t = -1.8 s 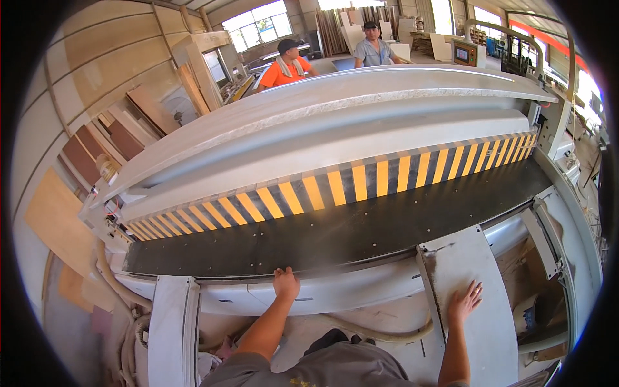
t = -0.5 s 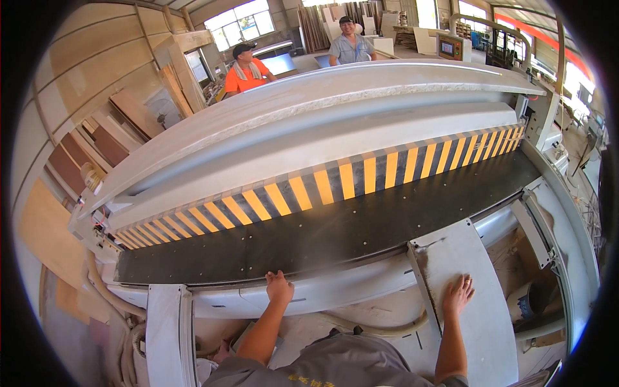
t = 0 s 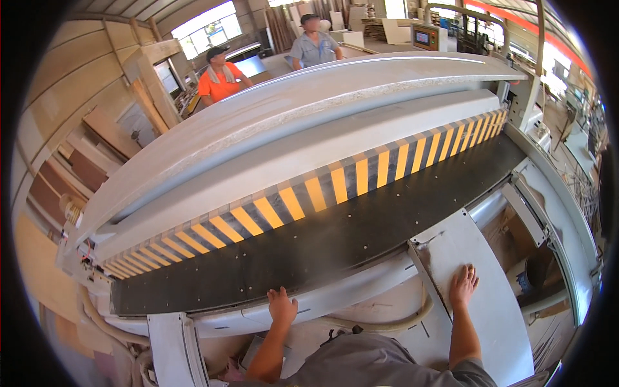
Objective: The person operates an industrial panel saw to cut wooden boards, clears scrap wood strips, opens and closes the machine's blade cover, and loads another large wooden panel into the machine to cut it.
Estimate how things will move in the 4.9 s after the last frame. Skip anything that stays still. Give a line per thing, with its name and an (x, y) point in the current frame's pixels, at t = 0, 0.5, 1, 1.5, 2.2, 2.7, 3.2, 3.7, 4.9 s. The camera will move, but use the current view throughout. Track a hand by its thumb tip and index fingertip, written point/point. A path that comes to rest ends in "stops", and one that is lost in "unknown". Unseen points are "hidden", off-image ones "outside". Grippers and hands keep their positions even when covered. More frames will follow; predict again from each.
large black TRX-printed panel: hidden hidden hidden hidden hidden (345, 195) (345, 195) (345, 195) (399, 284)
long thin scrap strip: hidden hidden hidden hidden (328, 202) (384, 238) hidden hidden hidden
left hand: (295, 299)/(282, 287) (293, 298)/(283, 286) (321, 266)/(317, 249) (341, 237)/(336, 222) (344, 206)/(334, 193) (350, 254)/(347, 252) (215, 257)/(199, 245) (302, 331)/(294, 326) outside
right hand: (457, 276)/(467, 266) (458, 277)/(468, 267) (456, 277)/(465, 268) (454, 279)/(464, 268) (453, 279)/(462, 269) (445, 279)/(457, 269) (437, 282)/(444, 268) (435, 335)/(437, 325) (431, 367)/(424, 363)

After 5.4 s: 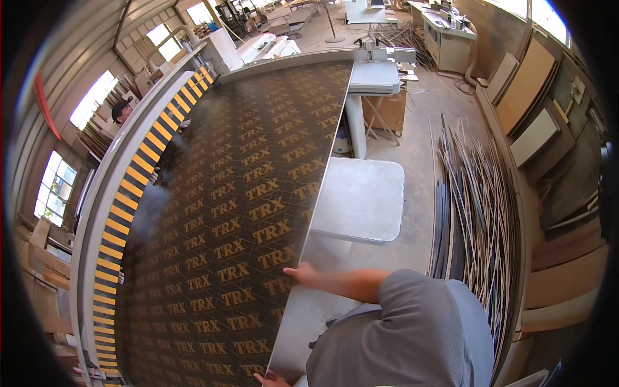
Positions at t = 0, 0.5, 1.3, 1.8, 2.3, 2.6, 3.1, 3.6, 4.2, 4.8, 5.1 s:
large black TRX-printed panel: (224, 223) (237, 218) (228, 242) (199, 305) (201, 306) (203, 309) (199, 307) (195, 305) (200, 299) stops
left hand: (256, 374)/(259, 368) (273, 381)/(279, 373) (292, 370)/(284, 370) (284, 384)/(285, 377) (282, 383)/(294, 379) (281, 382)/(294, 382) (278, 383)/(290, 382) (280, 375)/(291, 372) stops
right hand: (283, 268)/(285, 269) (308, 268)/(311, 270) (318, 266)/(321, 267) (313, 253)/(311, 261) (313, 257)/(308, 253) (312, 261)/(307, 254) (308, 254)/(306, 252) (309, 249)/(308, 246) (306, 248)/(308, 249) (306, 251)/(309, 254) (306, 251)/(309, 253)

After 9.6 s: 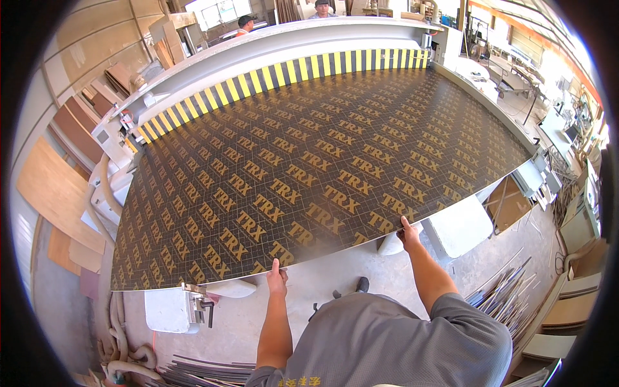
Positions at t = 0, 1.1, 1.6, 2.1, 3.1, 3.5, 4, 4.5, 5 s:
large black TRX-printed panel: (304, 157) (304, 157) (305, 157) (306, 156) (305, 157) (306, 156) (310, 153) (312, 143) (314, 126)
left hand: (275, 258)/(282, 268) (275, 259)/(281, 268) (275, 258)/(280, 268) (275, 258)/(282, 269) (275, 258)/(280, 269) (275, 258)/(280, 269) (275, 260)/(281, 268) (272, 270)/(277, 277) (268, 256)/(263, 249)
right hand: (403, 215)/(400, 221) (402, 216)/(400, 221) (402, 215)/(400, 222) (402, 216)/(400, 222) (403, 216)/(400, 222) (403, 216)/(400, 222) (404, 219)/(401, 224) (411, 229)/(412, 238) (405, 213)/(405, 208)

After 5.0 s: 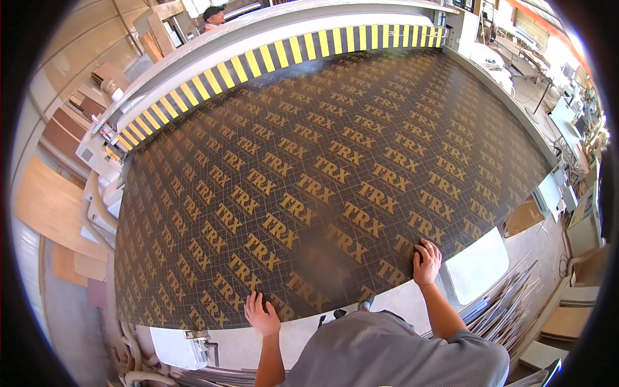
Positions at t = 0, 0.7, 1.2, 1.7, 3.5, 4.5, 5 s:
large black TRX-printed panel: (309, 174) (311, 154) (315, 148) (341, 164) (423, 204) stops
left hand: (267, 302)/(261, 294) (267, 305)/(259, 296) (269, 305)/(260, 295) (266, 298)/(259, 290) (476, 329)/(482, 317) (522, 333)/(523, 324) (518, 329)/(518, 324)
right hand: (419, 253)/(420, 246) (418, 257)/(418, 248) (418, 255)/(417, 247) (415, 252)/(414, 243) outside outside (530, 343)/(528, 342)

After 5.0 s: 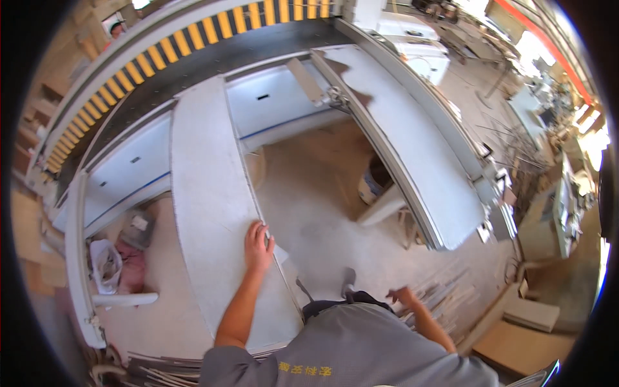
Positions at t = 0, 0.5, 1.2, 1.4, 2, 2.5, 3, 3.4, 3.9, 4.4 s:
large black TRX-printed panel: (111, 108) (111, 108) (111, 108) (111, 108) (212, 70) (247, 47) (263, 41) (270, 36) stops
left hand: (266, 243)/(259, 233) (261, 251)/(251, 242) (229, 134)/(222, 123) (213, 118)/(206, 112) (201, 72)/(191, 74) (250, 52)/(243, 50) (266, 42)/(260, 40) (273, 38)/(267, 35) stops
right hand: (384, 299)/(381, 297) (328, 175)/(330, 177) (330, 86)/(329, 87) (326, 76)/(327, 76) (333, 79)/(340, 75) (329, 73)/(337, 67) stops

